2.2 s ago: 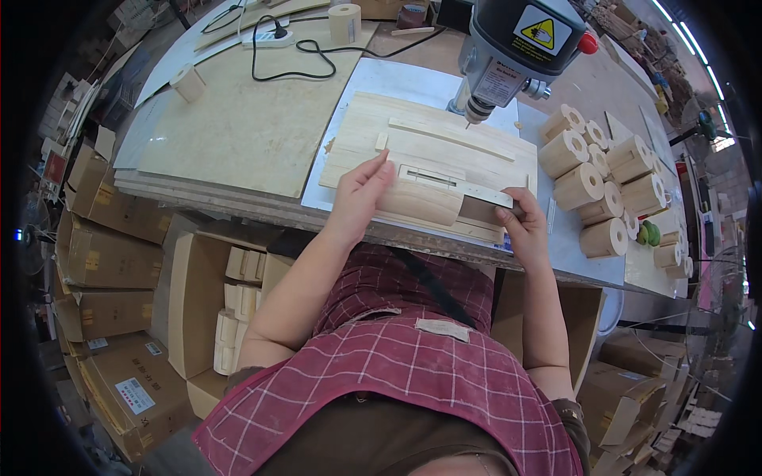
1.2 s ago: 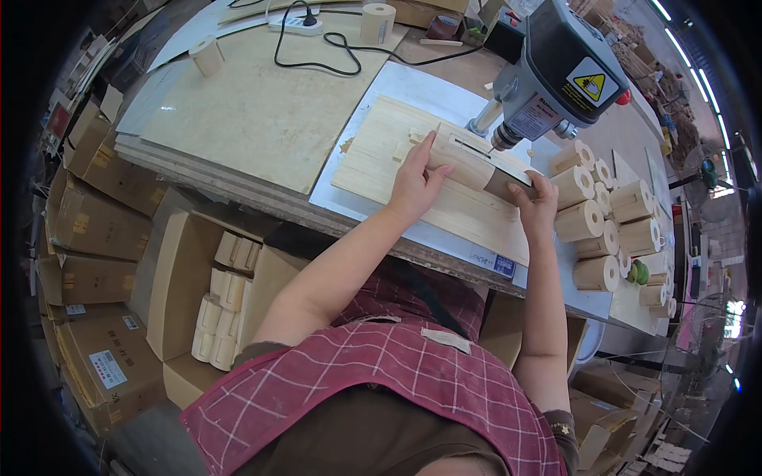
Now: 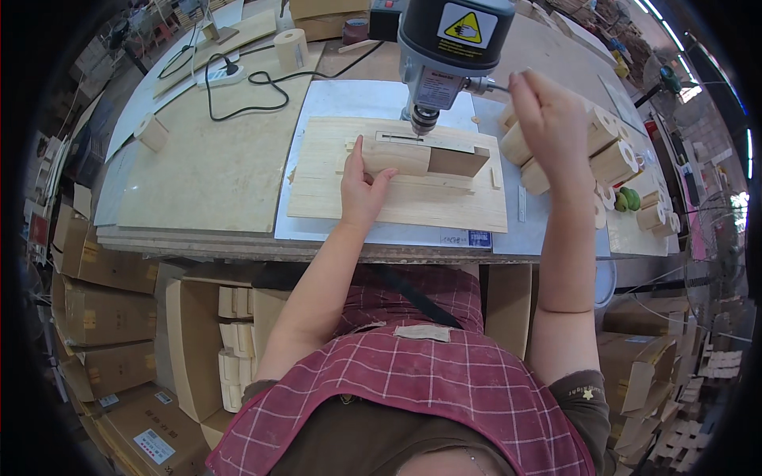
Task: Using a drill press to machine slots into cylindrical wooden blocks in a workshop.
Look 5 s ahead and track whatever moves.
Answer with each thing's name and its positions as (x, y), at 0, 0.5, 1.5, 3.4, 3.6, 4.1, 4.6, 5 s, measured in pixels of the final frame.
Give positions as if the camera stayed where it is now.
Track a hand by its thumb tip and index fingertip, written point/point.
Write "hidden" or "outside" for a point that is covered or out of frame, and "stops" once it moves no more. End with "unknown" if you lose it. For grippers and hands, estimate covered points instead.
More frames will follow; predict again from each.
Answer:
cylindrical wooden block: (396, 156) (395, 156) (395, 156) (421, 158) (423, 155) (421, 159) (365, 202) (298, 219)
wooden jig with slotted guide strip: (451, 159) (448, 160) (450, 160) (472, 163) (474, 163) (472, 163) (444, 215) (418, 222)
drill press feed lever with red knob: (510, 90) (493, 122) (512, 55) (497, 111) (512, 54) (511, 39) stops
left hand: (393, 173)/(359, 138) (392, 173)/(358, 139) (391, 173)/(359, 139) (412, 174)/(385, 139) (413, 174)/(385, 140) (412, 179)/(385, 139) (340, 226)/(322, 170) (268, 196)/(267, 188)
right hand: (513, 79)/(520, 95) (483, 137)/(485, 144) (513, 12)/(519, 25) (489, 124)/(495, 125) (513, 18)/(519, 21) (486, 148)/(489, 134) (473, 208)/(471, 192) (464, 221)/(462, 200)

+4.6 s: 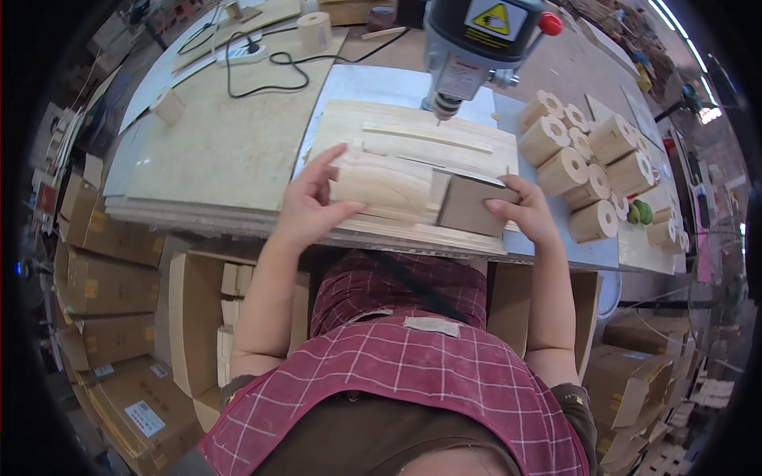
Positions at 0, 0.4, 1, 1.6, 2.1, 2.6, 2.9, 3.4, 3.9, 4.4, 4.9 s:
cylindrical wooden block: (381, 187) (311, 198) (352, 201) (413, 198) (446, 152) (425, 140) (426, 139) (423, 140) (418, 140) stops
wooden jig with slotted guide strip: (458, 208) (432, 212) (461, 214) (469, 209) (493, 171) (471, 152) (472, 153) (475, 153) (471, 153) stops
drill press feed lever with red knob: (539, 37) (539, 37) (539, 37) (539, 37) (539, 37) (539, 37) (539, 37) (545, 44) (519, 102) (508, 122) (527, 89)
left hand: (353, 209)/(340, 152) (284, 172)/(283, 164) (324, 164)/(327, 164) (367, 157)/(380, 155) (433, 161)/(414, 128) (417, 162)/(384, 124) (421, 165)/(386, 125) (419, 162)/(385, 124) (414, 162)/(380, 123) stops
right hand: (488, 204)/(488, 188) (478, 215)/(479, 195) (500, 221)/(504, 203) (484, 215)/(489, 200) (505, 175)/(512, 162) (483, 155)/(492, 141) (488, 156)/(495, 140) (550, 12)/(545, 20) (520, 111)/(523, 119) (487, 139)/(491, 139) (533, 78)/(540, 87)

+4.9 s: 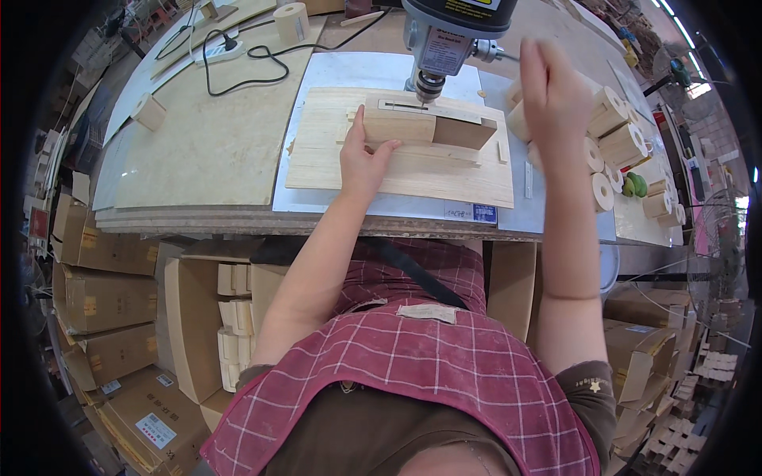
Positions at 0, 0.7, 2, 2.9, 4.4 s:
cylindrical wooden block: (400, 123) (422, 126) (424, 125) (416, 131) (227, 233)
wooden jig with slotted guide strip: (456, 130) (476, 134) (477, 134) (470, 144) (415, 217)
drill press feed lever with red knob: (516, 58) (525, 40) (518, 55) (525, 10) (525, 10)
left hand: (396, 143)/(361, 108) (413, 145)/(384, 109) (414, 146)/(385, 111) (401, 154)/(373, 103) (203, 226)/(234, 187)
right hand: (521, 48)/(528, 58) (529, 13)/(525, 28) (515, 43)/(524, 39) (488, 149)/(494, 134) (490, 212)/(489, 195)

